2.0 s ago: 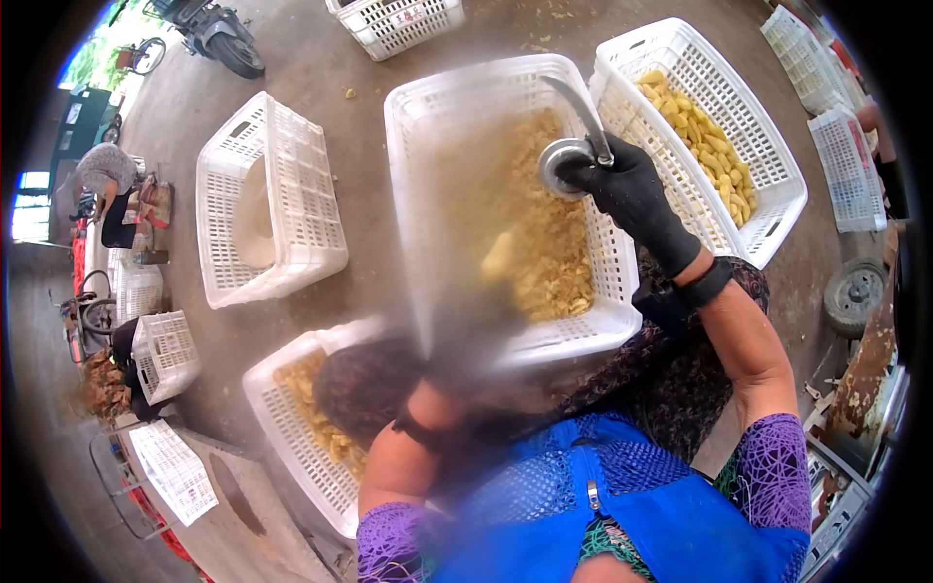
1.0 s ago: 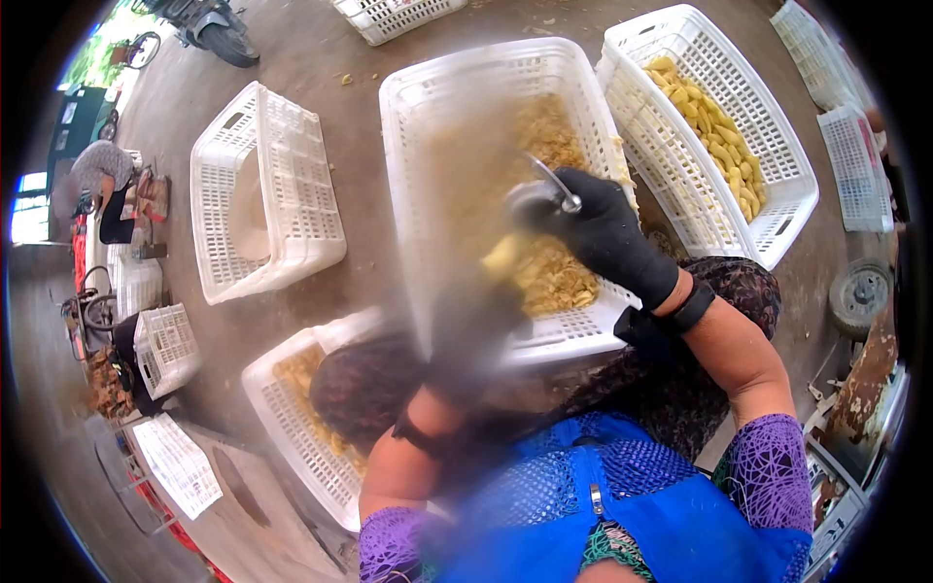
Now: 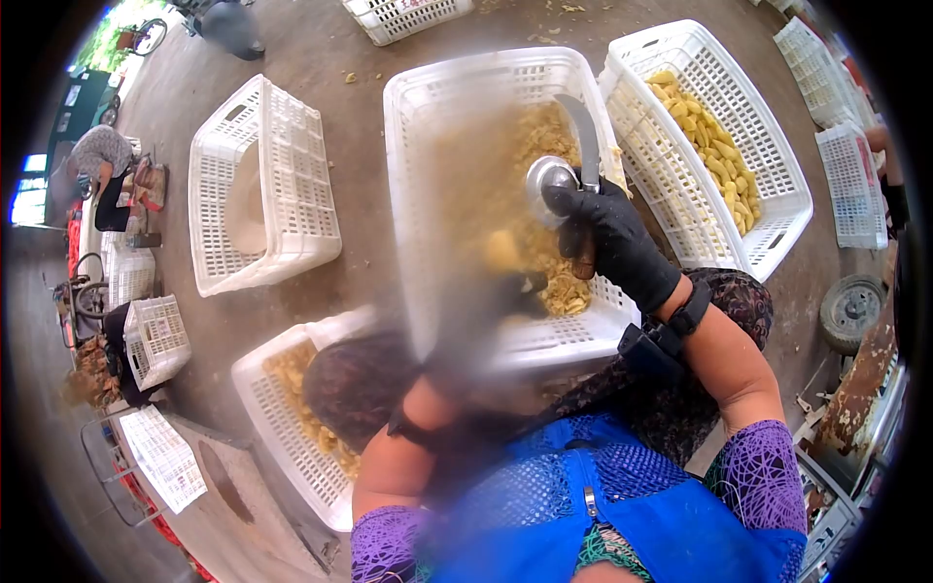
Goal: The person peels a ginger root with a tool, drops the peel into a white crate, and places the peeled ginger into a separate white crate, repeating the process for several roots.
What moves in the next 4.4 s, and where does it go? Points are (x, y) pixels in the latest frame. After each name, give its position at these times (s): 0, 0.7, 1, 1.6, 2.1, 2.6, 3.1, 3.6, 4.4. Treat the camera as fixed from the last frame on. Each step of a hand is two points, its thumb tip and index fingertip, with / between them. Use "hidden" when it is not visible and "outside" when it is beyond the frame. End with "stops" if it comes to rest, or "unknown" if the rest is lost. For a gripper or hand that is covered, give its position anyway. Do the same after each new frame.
curved knife with wooden handle: (589, 160) (576, 158) (575, 146) (577, 161) (579, 164) (581, 166) (591, 148) (588, 145) (569, 188)
round metal peeler: (551, 188) (543, 188) (546, 176) (547, 188) (534, 226) (546, 199) (558, 183) (556, 183) (539, 231)
ginger root: (503, 252) (511, 260) (515, 264) (523, 265) (532, 280) (521, 268) (523, 275) stops
left hand: (517, 277)/(525, 265) (516, 306)/(525, 277) (521, 294)/(528, 271) (523, 295)/(525, 259) (548, 305)/(540, 270) (539, 316)/(540, 300) (520, 298)/(533, 260) (518, 296)/(525, 270) (525, 293)/(518, 258)
right hand: (548, 202)/(550, 200) (544, 195)/(543, 184) (546, 181)/(547, 174) (545, 200)/(545, 196) (529, 224)/(531, 239) (554, 204)/(555, 216) (553, 201)/(551, 191) (556, 190)/(555, 184) (541, 232)/(542, 228)

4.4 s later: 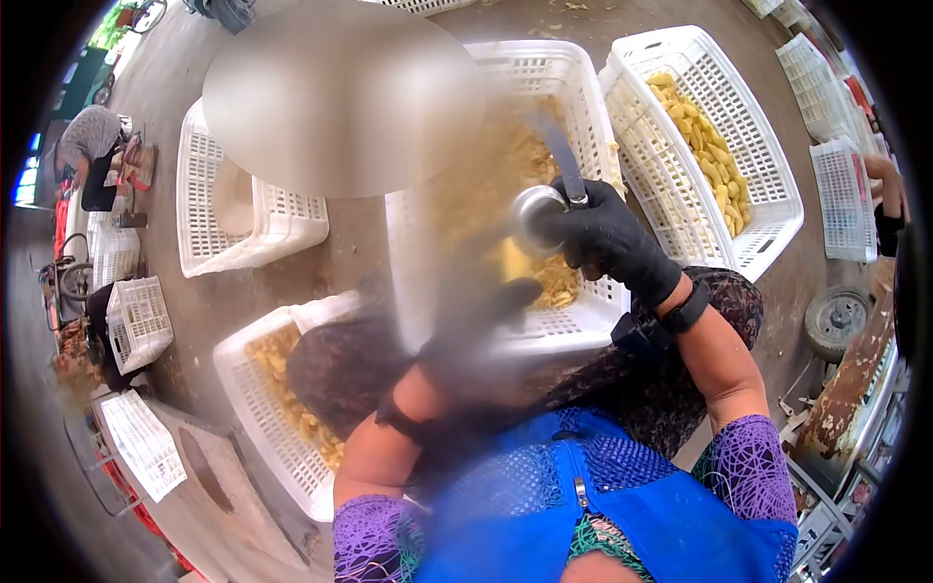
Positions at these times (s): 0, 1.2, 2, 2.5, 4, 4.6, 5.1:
curved knife with wooden handle: (570, 175) hidden hidden (558, 198) (586, 146) (584, 158) (581, 160)
round metal peeler: (538, 216) (530, 200) (530, 211) (530, 228) (562, 174) (551, 190) (548, 190)
left hand: (520, 278)/(514, 243) (526, 282)/(523, 249) (516, 282)/(519, 242) (519, 276)/(517, 244) (514, 285)/(514, 270) (510, 294)/(513, 296) (516, 292)/(524, 279)
right hand: (540, 216)/(540, 214) (543, 203)/(540, 210) (534, 244)/(525, 227) (529, 239)/(528, 220) (557, 178)/(560, 165) (555, 188)/(554, 183) (551, 189)/(548, 184)

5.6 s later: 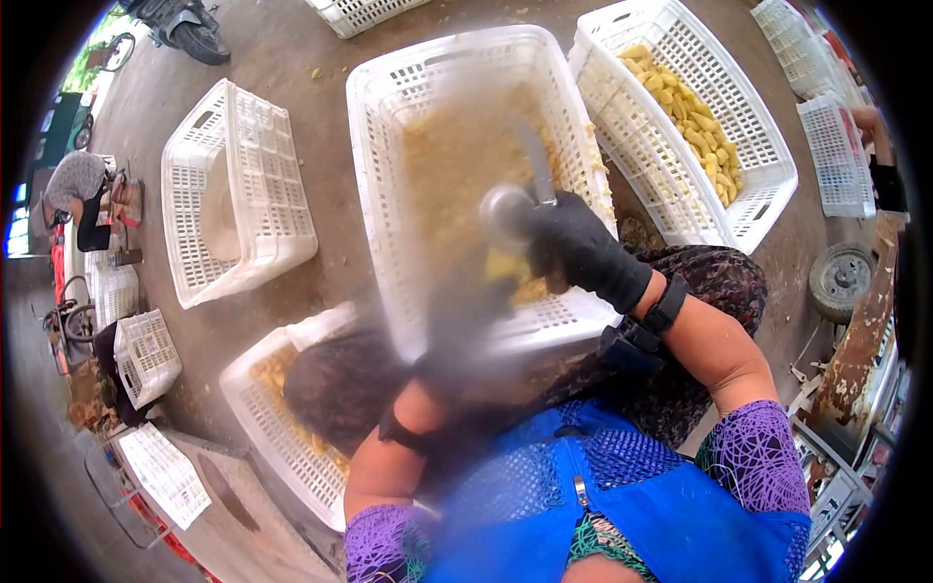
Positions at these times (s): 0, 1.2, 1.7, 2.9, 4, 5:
curved knife with wooden handle: (541, 178) (547, 163) (547, 167) (550, 166) (581, 120) (517, 262)
round metal peeler: (506, 213) (515, 197) (510, 208) (513, 201) (540, 152) hidden
ginger root: (501, 267) (500, 257) (501, 262) (487, 254) (494, 258) (484, 251)
left hand: (505, 281)/(506, 252) (503, 284)/(505, 259) (494, 274)/(509, 253) (505, 280)/(506, 251) (511, 301)/(515, 263) (482, 279)/(481, 264)
right hand: (512, 230)/(511, 230) (522, 191)/(519, 183) (518, 200)/(513, 197) (514, 196)/(515, 183) (534, 159)/(535, 143) (542, 247)/(540, 237)

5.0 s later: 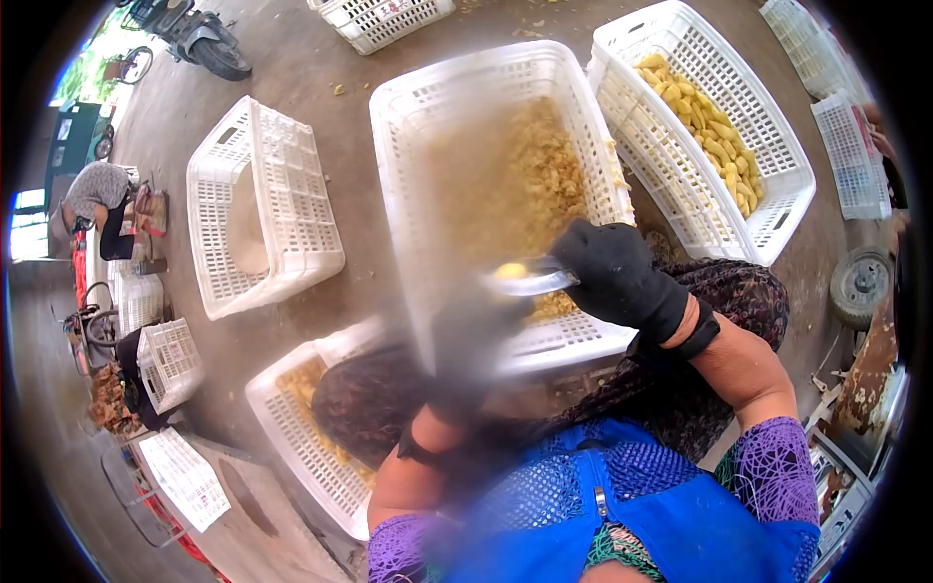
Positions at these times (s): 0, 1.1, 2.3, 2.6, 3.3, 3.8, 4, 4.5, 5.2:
curved knife with wooden handle: (542, 283) (590, 180) (558, 209) (597, 175) (786, 138) (657, 261) (640, 304) (644, 296) (556, 168)
round metal peeler: hidden (556, 221) (537, 258) (566, 213) (764, 124) (634, 293) (617, 341) (626, 346) (519, 204)
ginger root: (510, 273) (523, 282) (518, 304) (548, 239) hidden hidden hidden hidden hidden
left hand: (509, 300)/(507, 285) (518, 298)/(509, 272) (535, 311)/(532, 275) (506, 285)/(507, 267) (472, 242)/(468, 233) (480, 246)/(466, 239) (473, 252)/(460, 248) (484, 225)/(480, 221) (498, 284)/(494, 254)
right hand: (566, 267)/(564, 258) (558, 216)/(562, 205) (541, 264)/(537, 251) (584, 209)/(574, 211) (772, 139)/(750, 122) (639, 284)/(628, 287) (626, 343)/(612, 338) (634, 344)/(624, 352) (520, 216)/(516, 215)

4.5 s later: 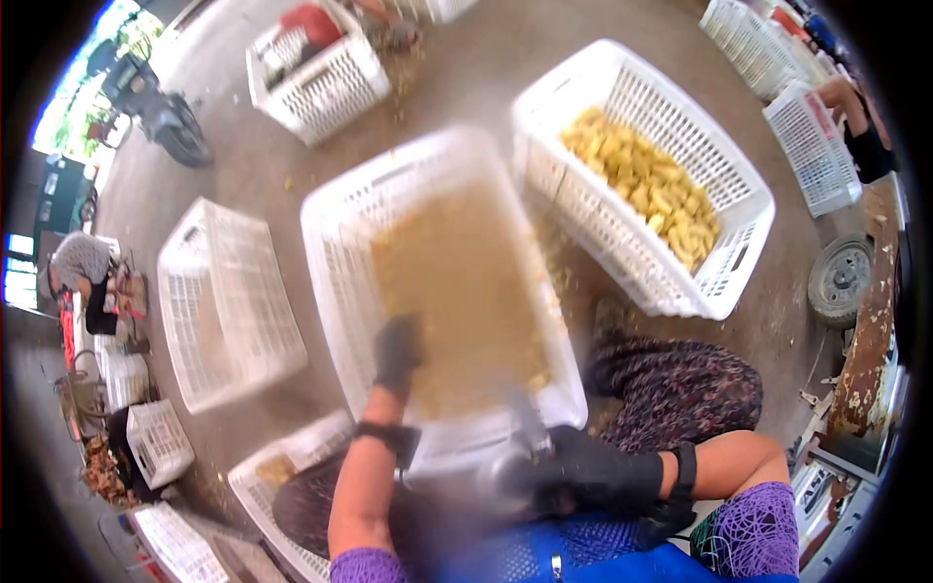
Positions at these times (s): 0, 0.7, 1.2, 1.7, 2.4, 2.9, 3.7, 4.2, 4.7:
curved knife with wooden handle: (531, 429) (426, 316) (408, 329) (439, 291) (424, 341) hidden hidden (430, 319) (449, 306)
round metal peeler: (509, 480) (399, 351) (394, 374) (416, 340) (404, 376) (397, 393) (404, 373) (408, 361) (422, 349)
ginger root: hidden (389, 401) (383, 407) (374, 411) (393, 423) hidden hidden (401, 419) (400, 420)
left hand: (417, 328)/(415, 324) (392, 423)/(388, 394) (399, 432)/(391, 416) (390, 441)/(390, 422) (401, 437)/(395, 413) (419, 449)/(415, 430) (432, 434)/(424, 407) (412, 439)/(413, 409) (406, 438)/(404, 410)
right hand: (513, 480)/(512, 482) (399, 365)/(401, 359) (397, 387)/(400, 374) (412, 345)/(420, 328) (406, 389)/(413, 375) (398, 392)/(410, 385) (404, 381)/(401, 372) (408, 366)/(416, 357) (421, 353)/(424, 333)

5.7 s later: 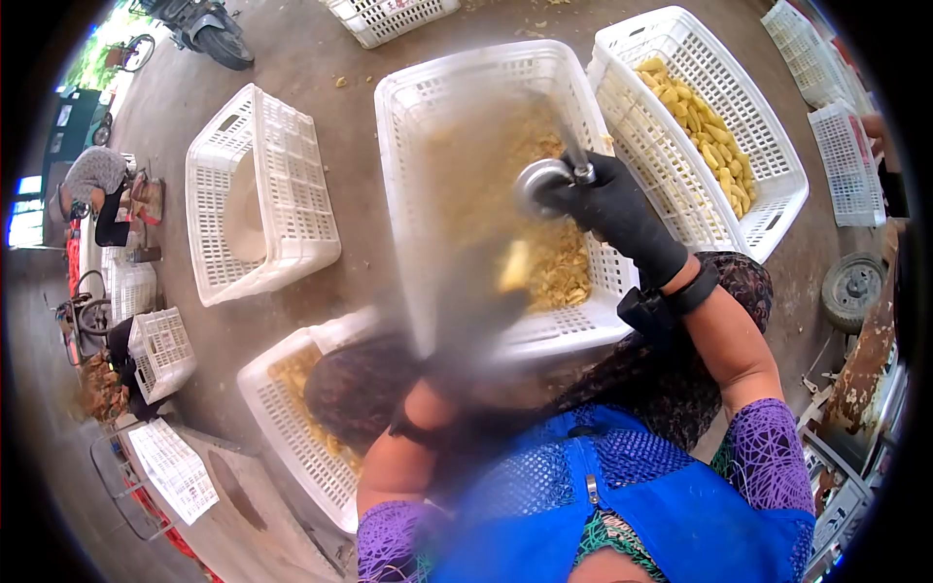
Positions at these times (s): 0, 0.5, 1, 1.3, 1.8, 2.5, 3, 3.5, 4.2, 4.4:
curved knife with wooden handle: (576, 154) (575, 157) (558, 193) (580, 163) (573, 154) (563, 163) (558, 170) (554, 181) (568, 177) (571, 169)
round metal peeler: (544, 188) (542, 195) (529, 221) (542, 197) (541, 192) (537, 185) (528, 206) (527, 221) (535, 219) (538, 211)
ginger root: (515, 267) (523, 272) (514, 253) (495, 244) (505, 252) (517, 255) (522, 262) (510, 263) (525, 271) (520, 258)
left hand: (517, 280)/(508, 246) (524, 288)/(514, 250) (516, 277)/(521, 258) (524, 285)/(526, 269) (512, 295)/(514, 280) (512, 269)/(513, 263) (525, 292)/(534, 274) (514, 288)/(525, 271) (541, 305)/(543, 285) (539, 315)/(539, 304)
right hand: (539, 194)/(541, 179) (545, 200)/(545, 188) (523, 242)/(517, 240) (538, 221)/(533, 206) (542, 197)/(541, 187) (536, 191)/(537, 181) (530, 230)/(520, 207) (534, 220)/(535, 214) (537, 222)/(535, 213) (543, 220)/(541, 198)

